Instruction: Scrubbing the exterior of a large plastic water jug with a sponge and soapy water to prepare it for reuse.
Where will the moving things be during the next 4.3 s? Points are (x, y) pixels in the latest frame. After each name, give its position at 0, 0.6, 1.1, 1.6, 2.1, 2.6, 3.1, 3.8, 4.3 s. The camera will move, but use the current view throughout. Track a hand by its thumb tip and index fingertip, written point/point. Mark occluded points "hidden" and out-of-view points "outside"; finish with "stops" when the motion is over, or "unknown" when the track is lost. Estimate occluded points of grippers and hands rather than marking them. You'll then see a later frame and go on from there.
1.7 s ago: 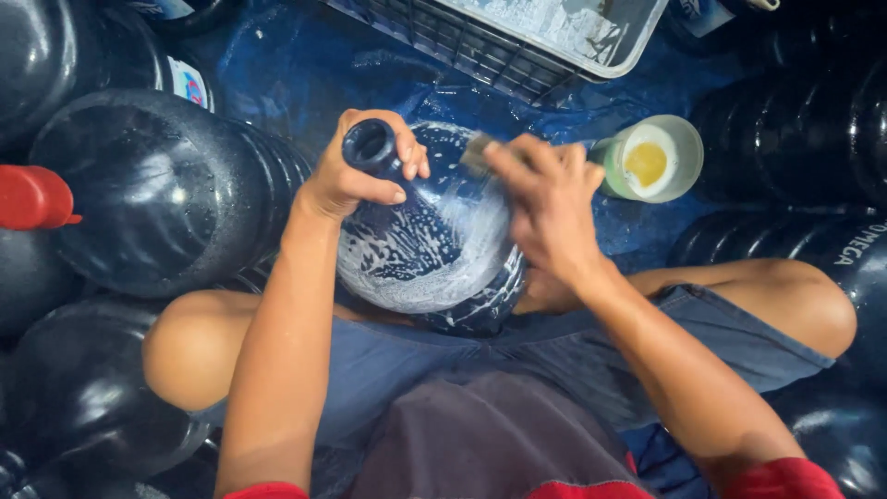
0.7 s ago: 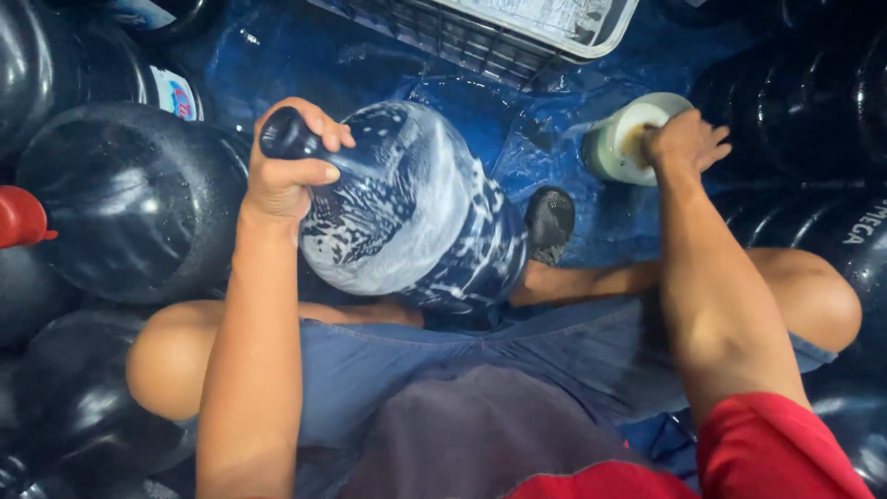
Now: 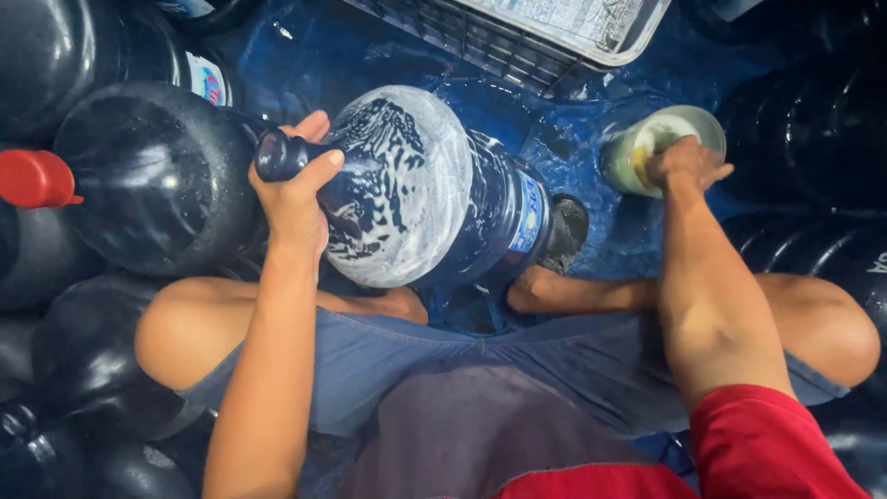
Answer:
large soapy blue water jug: (423, 191) (405, 163) (405, 163) (414, 162) (410, 164) (415, 174) (413, 186) (414, 186) (413, 176)
small gray scrubbing sponge: (651, 161) (460, 186) (476, 176) (488, 149) (483, 140) (479, 192) (486, 159) (480, 158) (487, 161)
left hand: (333, 164)/(308, 139) (297, 110)/(269, 118) (302, 119)/(269, 127) (311, 116)/(270, 122) (313, 122)/(272, 118) (321, 126)/(290, 121) (340, 134)/(309, 119) (336, 134)/(305, 120) (320, 123)/(288, 114)
right hand: (658, 163)/(671, 162) (452, 221)/(463, 176) (467, 211)/(477, 169) (471, 183)/(491, 144) (477, 170)/(488, 133) (459, 236)/(477, 187) (486, 193)/(499, 152) (473, 194)/(490, 151) (477, 200)/(494, 155)

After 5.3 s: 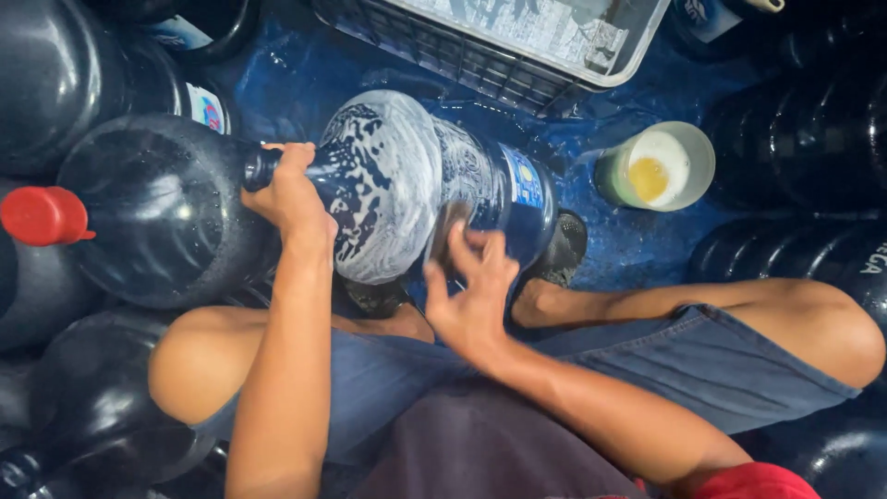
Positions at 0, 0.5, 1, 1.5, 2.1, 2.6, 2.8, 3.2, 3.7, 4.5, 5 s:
large soapy blue water jug: (413, 191) (414, 198) (415, 196) (415, 199) (415, 207) (413, 214) (410, 215) (410, 217) (413, 215) (422, 216) (415, 196)
small gray scrubbing sponge: (453, 230) (464, 195) (457, 145) (462, 133) (469, 143) (473, 150) (487, 196) (482, 184) (493, 180) (493, 165) (508, 205)
left hand: (309, 146)/(266, 147) (317, 155)/(285, 153) (321, 152)/(294, 153) (333, 156)/(308, 151) (342, 163)/(314, 150) (349, 171)/(322, 152) (348, 178)/(320, 157) (350, 178)/(323, 155) (349, 172)/(322, 148) (361, 173)/(334, 149) (335, 151)/(300, 136)
right hand: (428, 270)/(444, 228) (447, 235)/(460, 187) (463, 183)/(470, 139) (474, 163)/(475, 129) (478, 173)/(479, 138) (482, 164)/(482, 140) (477, 234)/(492, 195) (480, 215)/(492, 183) (495, 201)/(503, 175) (513, 171)/(498, 179) (493, 232)/(511, 207)

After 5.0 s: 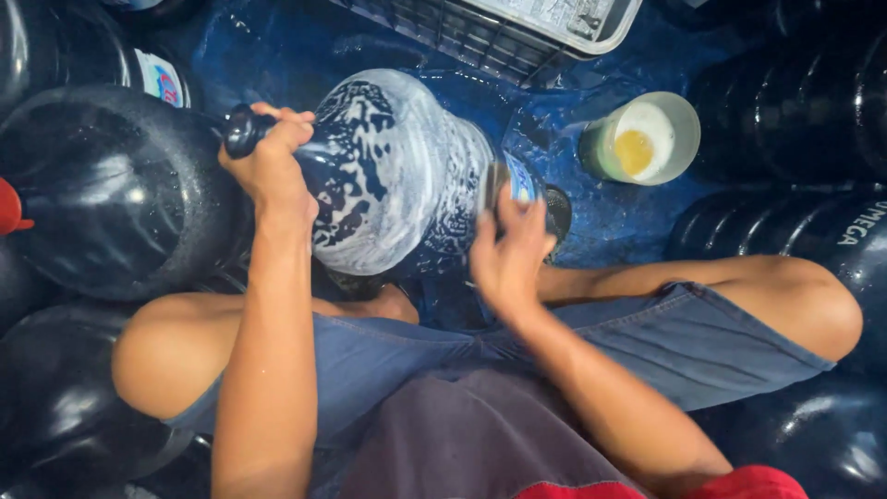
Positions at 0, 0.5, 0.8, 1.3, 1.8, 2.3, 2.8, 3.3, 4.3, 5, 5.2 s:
large soapy blue water jug: (399, 180) (395, 181) (403, 183) (395, 181) (391, 177) (392, 174) (393, 171) (400, 178) (402, 196) (405, 193) (410, 198)
small gray scrubbing sponge: (495, 189) (484, 215) (482, 132) (489, 156) (460, 225) (500, 196) (450, 189) (484, 178) (502, 205) (507, 208) (515, 202)
left hand: (313, 133)/(273, 117) (299, 129)/(252, 110) (323, 134)/(296, 124) (290, 125)/(247, 119) (275, 118)/(227, 125) (277, 130)/(231, 130) (279, 128)/(230, 131) (285, 126)/(257, 125) (318, 140)/(288, 121) (323, 140)/(295, 114) (345, 146)/(317, 121)
right hand: (480, 216)/(498, 190) (471, 247)/(489, 214) (495, 149)/(492, 125) (495, 191)/(492, 157) (478, 243)/(458, 228) (501, 222)/(503, 196) (444, 225)/(449, 190) (487, 216)/(484, 179) (511, 238)/(503, 208) (510, 246)/(509, 206) (501, 219)/(514, 195)

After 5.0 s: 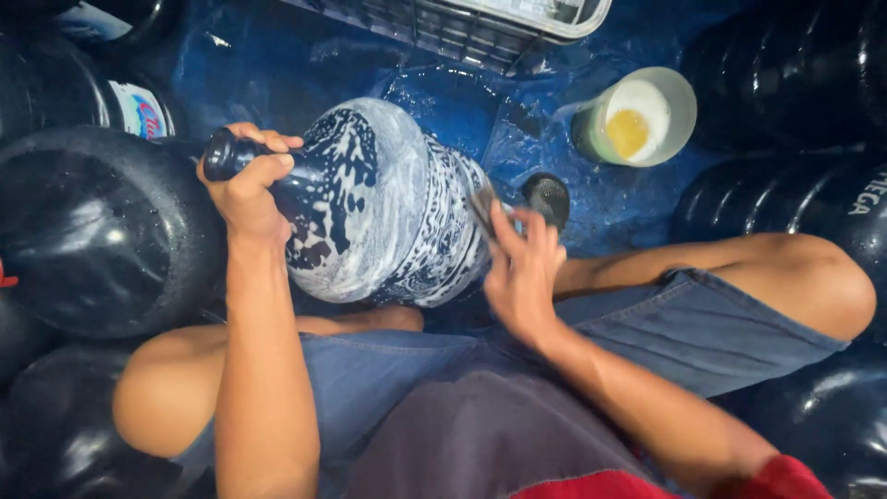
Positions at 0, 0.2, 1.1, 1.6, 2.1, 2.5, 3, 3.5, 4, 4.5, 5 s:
large soapy blue water jug: (380, 208) (385, 212) (375, 216) (386, 200) (382, 195) (393, 197) (388, 196) (386, 195) (392, 202) stops
small gray scrubbing sponge: (485, 211) (493, 204) (457, 156) (420, 201) (428, 164) (437, 122) (423, 137) (430, 195) (448, 165) (417, 219) (461, 181)
left hand: (290, 165)/(259, 143) (313, 169)/(281, 147) (285, 171)/(252, 149) (238, 142)/(215, 188) (274, 166)/(233, 154) (295, 165)/(255, 160) (283, 169)/(241, 165) (279, 168)/(242, 163) (274, 158)/(234, 157) (275, 148)/(233, 146) (276, 147)/(225, 150)
right hand: (492, 248)/(487, 208) (480, 223)/(491, 196) (478, 178)/(456, 142) (436, 243)/(414, 204) (449, 215)/(430, 165) (439, 145)/(447, 115) (442, 170)/(433, 128) (454, 213)/(429, 195) (470, 193)/(450, 168) (441, 230)/(416, 216) (489, 208)/(468, 188)

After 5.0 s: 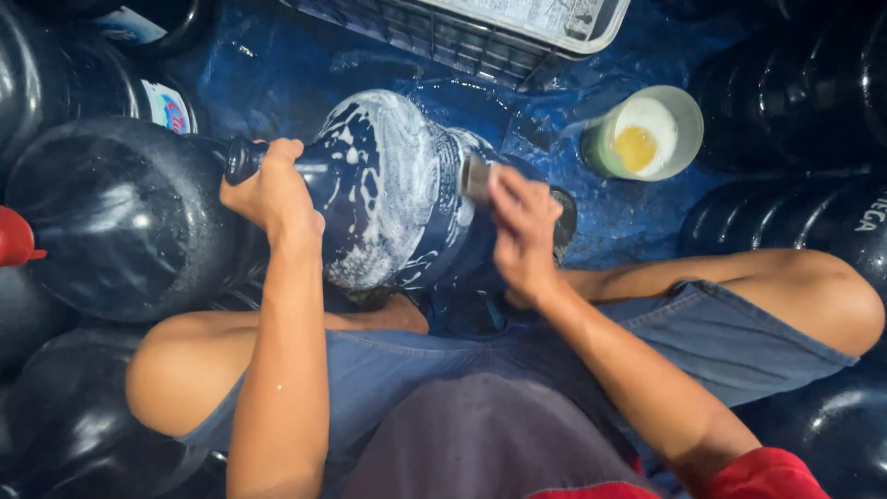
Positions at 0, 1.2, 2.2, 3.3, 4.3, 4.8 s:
large soapy blue water jug: (409, 194) (404, 200) (403, 203) (389, 209) stops
small gray scrubbing sponge: (477, 179) (485, 226) (479, 159) (489, 178) (477, 191) (517, 178)
left hand: (297, 139)/(248, 139) (295, 143)/(257, 139) (308, 146)/(266, 143) (298, 163)/(261, 150) (294, 174)/(259, 158) (281, 155)/(229, 150)
right hand: (503, 207)/(483, 185) (499, 248)/(485, 226) (485, 175)/(489, 160) (510, 206)/(493, 175) (506, 224)/(481, 187) (563, 201)/(521, 168)

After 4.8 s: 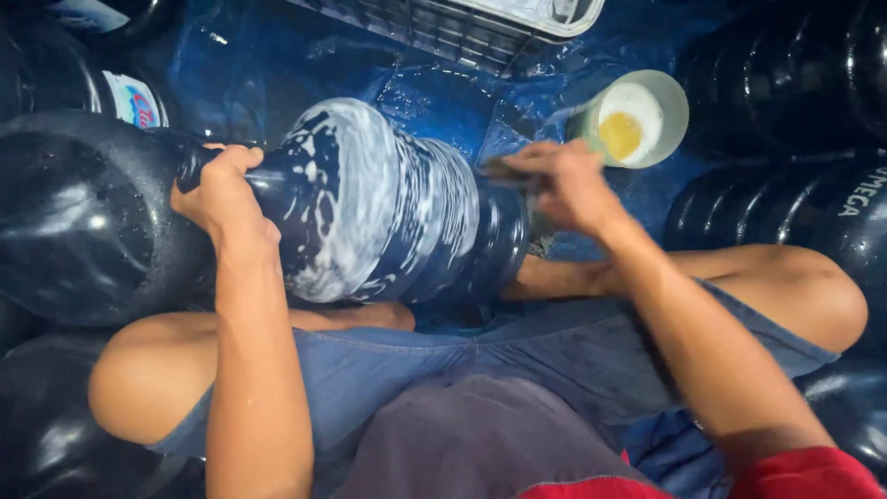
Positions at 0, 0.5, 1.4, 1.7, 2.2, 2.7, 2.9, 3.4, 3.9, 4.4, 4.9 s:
large soapy blue water jug: (371, 208) (392, 183) (375, 185) (381, 193) (374, 191) (378, 196) (380, 197) (382, 188) stops
small gray scrubbing sponge: (504, 172) (618, 134) (434, 128) (465, 149) (432, 174) (453, 183) (420, 184) (437, 211) (438, 202) (438, 138) (441, 212)
left hand: (261, 148)/(207, 143) (298, 163)/(253, 146) (287, 171)/(248, 153) (306, 181)/(267, 148) (292, 181)/(254, 146) (288, 171)/(252, 150) (294, 170)/(255, 146) (280, 160)/(236, 148) (280, 154)/(243, 150) (285, 158)/(249, 149) (284, 162)/(244, 151)
right hand: (552, 195)/(508, 161) (622, 144)/(640, 137) (446, 165)/(438, 116) (476, 183)/(470, 135) (456, 198)/(434, 172) (482, 210)/(453, 184) (451, 206)/(418, 187) (471, 230)/(436, 211) (418, 233)/(440, 187) (439, 164)/(445, 127) (444, 249)/(441, 208)

